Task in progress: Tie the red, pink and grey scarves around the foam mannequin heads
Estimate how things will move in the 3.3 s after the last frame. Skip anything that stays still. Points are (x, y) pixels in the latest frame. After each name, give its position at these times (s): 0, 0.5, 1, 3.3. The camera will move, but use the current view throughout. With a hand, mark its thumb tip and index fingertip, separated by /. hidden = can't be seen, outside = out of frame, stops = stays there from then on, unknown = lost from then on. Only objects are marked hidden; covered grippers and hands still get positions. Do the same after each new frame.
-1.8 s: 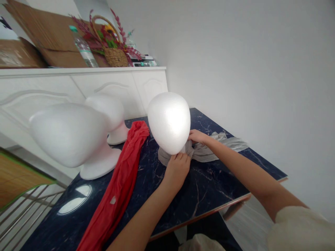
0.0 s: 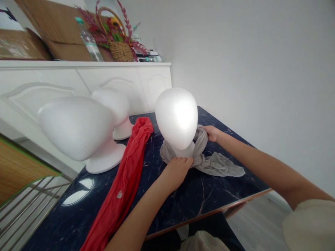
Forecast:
grey scarf: (200, 155) (196, 148) (206, 140) (183, 166)
white foam mannequin head: (177, 122) (177, 122) (177, 124) outside
left hand: (186, 167)/(190, 167) (166, 167)/(170, 168) (175, 154)/(165, 135) (159, 218)/(152, 196)
right hand: (196, 128)/(196, 130) (201, 119)/(201, 117) (205, 129)/(204, 129) (188, 162)/(182, 162)

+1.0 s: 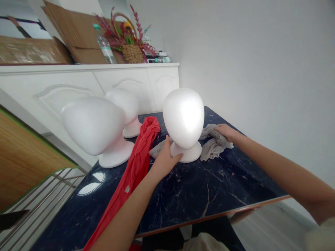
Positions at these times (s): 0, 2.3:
grey scarf: (212, 142) (188, 166)
white foam mannequin head: (184, 124) outside
left hand: (180, 153)/(171, 134) (163, 215)/(157, 193)
right hand: (212, 130)/(211, 130) (193, 162)/(187, 162)

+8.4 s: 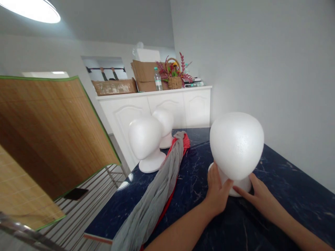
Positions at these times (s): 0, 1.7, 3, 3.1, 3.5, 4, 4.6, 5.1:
grey scarf: (154, 195) (163, 173) (232, 92) (237, 110) (259, 161) (266, 155) (268, 149) (268, 148)
left hand: (231, 179)/(219, 162) (164, 117)/(166, 116) (172, 94)/(172, 92) (182, 109)/(181, 108) (183, 146)/(182, 145) (198, 163)/(196, 156) (194, 128)/(193, 133) (190, 129)/(189, 132)
right hand: (235, 185)/(238, 172) (256, 199)/(266, 186) unknown

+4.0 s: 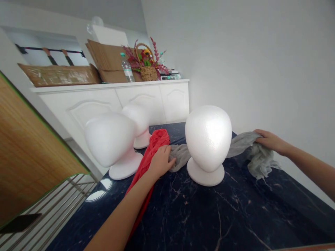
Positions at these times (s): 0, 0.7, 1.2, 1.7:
grey scarf: (236, 145) (236, 140) (237, 139) (181, 152)
left hand: (176, 161)/(174, 154) (170, 124)/(170, 130) (166, 127)/(165, 129) (165, 131)/(163, 135)
right hand: (254, 139)/(250, 139) (263, 139)/(260, 139) (266, 139)/(263, 139) unknown

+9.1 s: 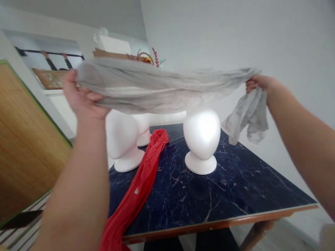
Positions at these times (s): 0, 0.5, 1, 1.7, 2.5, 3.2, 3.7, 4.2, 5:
grey scarf: (175, 89) (222, 144) (225, 147) (216, 172) (192, 180) (189, 176) (189, 174) (194, 166) (196, 165)
left hand: (95, 87)/(103, 87) (156, 132)/(156, 126) (160, 140)/(161, 139) (177, 161)/(181, 155) (182, 161)/(186, 157) (171, 153)/(178, 148) (187, 163)/(190, 159) unknown
right hand: (249, 82)/(257, 86) (243, 141)/(243, 139) (249, 145)/(250, 147) (210, 180)/(207, 183) (197, 169)/(194, 166) (196, 166)/(195, 162) (193, 164)/(194, 157) (188, 169)/(188, 163) (201, 172)/(199, 170)

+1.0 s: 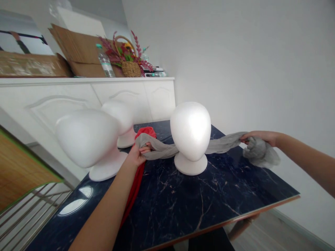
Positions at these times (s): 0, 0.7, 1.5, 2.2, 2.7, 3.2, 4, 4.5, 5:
grey scarf: (216, 146) (207, 174) (182, 185) (179, 181) (179, 178) (184, 169) (186, 168) (180, 166) (179, 165)
left hand: (145, 141)/(145, 141) (166, 164)/(170, 158) (171, 164)/(175, 159) (158, 156)/(165, 150) (176, 166)/(180, 161) unknown
right hand: (239, 142)/(240, 144) (201, 185)/(198, 188) (187, 172)/(185, 169) (186, 169)/(184, 164) (183, 167)/(184, 159) (177, 174)/(177, 166) (191, 176)/(190, 172) (205, 164)/(199, 161) (203, 165)/(202, 165)

